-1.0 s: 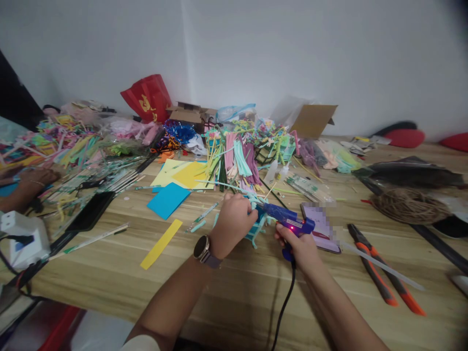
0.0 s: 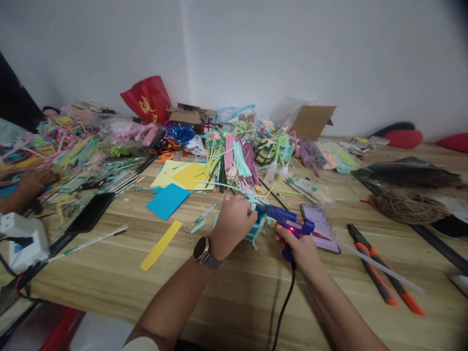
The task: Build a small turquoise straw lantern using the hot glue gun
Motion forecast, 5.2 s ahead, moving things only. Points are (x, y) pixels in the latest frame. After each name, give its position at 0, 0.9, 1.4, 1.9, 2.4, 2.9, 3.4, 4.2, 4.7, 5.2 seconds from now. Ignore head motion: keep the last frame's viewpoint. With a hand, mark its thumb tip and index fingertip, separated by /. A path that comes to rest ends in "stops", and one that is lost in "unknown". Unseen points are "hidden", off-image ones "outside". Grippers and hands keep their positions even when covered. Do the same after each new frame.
blue hot glue gun: (290, 225) (297, 263) (270, 276) (267, 276) stops
left hand: (252, 211)/(248, 218) (250, 210)/(246, 218) (252, 207)/(251, 200) (252, 207)/(254, 200) (252, 207)/(254, 200) (252, 207)/(254, 201) (253, 209)/(256, 202) (254, 208)/(249, 196) stops
right hand: (273, 225)/(280, 235) (289, 268)/(280, 270) (264, 275)/(270, 287) (271, 246)/(289, 260) (279, 319)/(274, 304) (287, 293)/(285, 283) (259, 202)/(255, 195) (255, 204)/(251, 200) (255, 206)/(249, 201) (249, 205)/(249, 200)

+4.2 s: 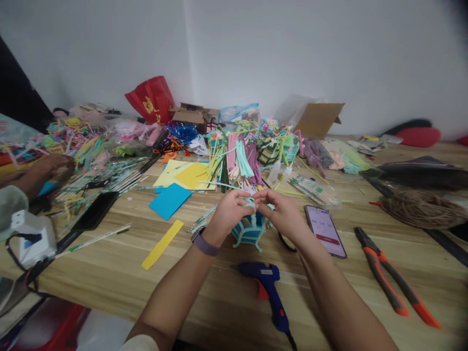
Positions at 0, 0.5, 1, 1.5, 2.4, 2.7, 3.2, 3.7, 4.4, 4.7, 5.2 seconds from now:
left hand: (256, 209)/(251, 197) (255, 211)/(253, 198) (248, 205)/(252, 197) (236, 196)/(242, 191) (247, 198)/(242, 213) (255, 202)/(249, 215) (254, 202)/(248, 215) (253, 203)/(247, 215) (249, 197)/(244, 210) (235, 190)/(233, 199) (212, 179)/(202, 196)

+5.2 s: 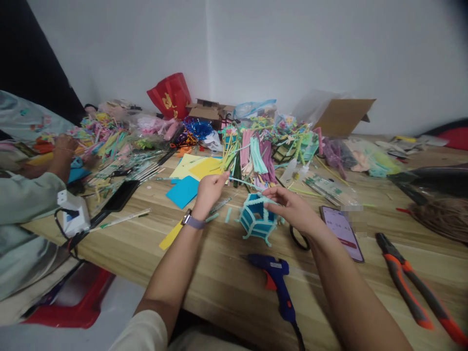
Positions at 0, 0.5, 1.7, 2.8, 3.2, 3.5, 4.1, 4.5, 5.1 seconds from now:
short turquoise straw piece: (228, 214) hidden hidden hidden hidden (264, 222) stops
left hand: (227, 173)/(217, 188) (227, 217)/(230, 213) (251, 194)/(253, 196) (269, 209)/(265, 208) (272, 224)/(266, 221) (266, 221)/(267, 220) (268, 219)/(266, 225) (266, 219)/(265, 224) (265, 222)/(264, 224)
right hand: (264, 205)/(263, 196) (264, 205)/(263, 196) (289, 193)/(290, 194) (278, 210)/(284, 211) (275, 212)/(280, 213) (270, 213)/(275, 214) (267, 212)/(271, 219) (266, 216)/(273, 226) (266, 216)/(275, 227)

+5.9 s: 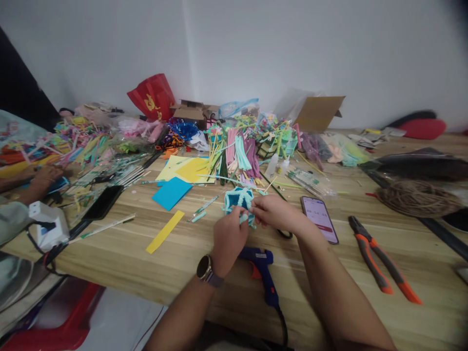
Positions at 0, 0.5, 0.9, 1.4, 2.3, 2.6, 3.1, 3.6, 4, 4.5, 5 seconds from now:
blue hot glue gun: (262, 263) (262, 263) (262, 263) (262, 263) (262, 263) (262, 263) (262, 263) (265, 266) (273, 264) (322, 257) (297, 227)
left hand: (243, 212)/(243, 213) (239, 193)/(242, 189) (243, 193)/(244, 188) (243, 192)/(243, 188) (242, 194)/(239, 188) (246, 194)/(241, 188) (245, 193)/(243, 188) (247, 195)/(250, 194) (248, 202)/(239, 199) (233, 199)/(238, 199) (241, 208)/(243, 203)
right hand: (250, 209)/(256, 220) (249, 210)/(255, 222) (249, 210)/(254, 221) (250, 212)/(255, 220) (249, 213)/(255, 220) (249, 212)/(254, 220) (268, 232)/(274, 241) (267, 281)/(272, 272) (274, 278)/(278, 278) (312, 256)/(303, 254) (287, 226)/(285, 231)

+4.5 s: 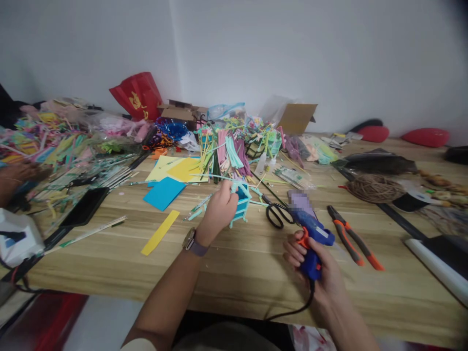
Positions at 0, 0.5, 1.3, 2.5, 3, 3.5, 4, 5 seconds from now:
blue hot glue gun: (313, 237) (290, 214) (279, 222) (278, 223) (278, 223) (278, 223) (286, 223) (273, 206)
short turquoise straw piece: hidden hidden (238, 207) (239, 209) (239, 208) (239, 208) (238, 207) (234, 180)
left hand: (231, 194)/(236, 193) (238, 202)/(238, 198) (242, 205)/(244, 205) (244, 206)/(246, 203) (244, 206)/(247, 204) (244, 206)/(246, 203) (242, 205)/(243, 200) (234, 181)/(239, 181)
right hand: (305, 238)/(296, 238) (282, 214)/(280, 220) (265, 222)/(267, 229) (263, 223)/(267, 228) (263, 223)/(266, 229) (264, 223)/(266, 229) (273, 223)/(271, 225) (259, 207)/(260, 210)

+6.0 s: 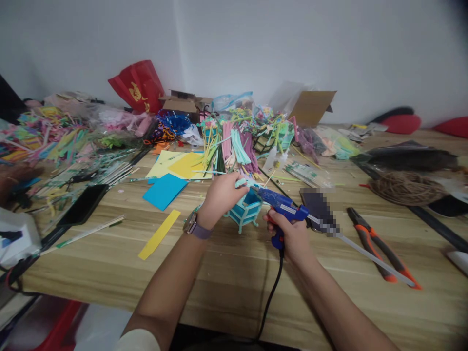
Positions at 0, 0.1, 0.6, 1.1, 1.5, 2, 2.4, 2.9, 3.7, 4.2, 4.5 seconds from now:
blue hot glue gun: (284, 210) (284, 210) (285, 210) (285, 211) (285, 211) (286, 212) (286, 212) (273, 260) (264, 270) stops
short turquoise straw piece: (241, 182) (241, 182) (241, 183) (241, 184) (241, 183) (241, 184) (242, 184) (229, 171) (246, 183) (260, 192) (257, 194)
left hand: (245, 187)/(244, 188) (246, 188)/(244, 189) (246, 189)/(244, 189) (246, 189)/(243, 190) (246, 190)/(243, 191) (246, 189)/(243, 191) (245, 190)/(243, 190) (240, 175)/(234, 185) unknown
right hand: (266, 209)/(269, 212) (267, 210)/(269, 212) (268, 210)/(271, 214) (268, 210)/(272, 214) (268, 210)/(273, 217) (268, 210)/(273, 217) (270, 211)/(272, 216) (275, 269)/(267, 263) (265, 227)/(261, 230) (258, 200)/(260, 202) (256, 200)/(259, 203)

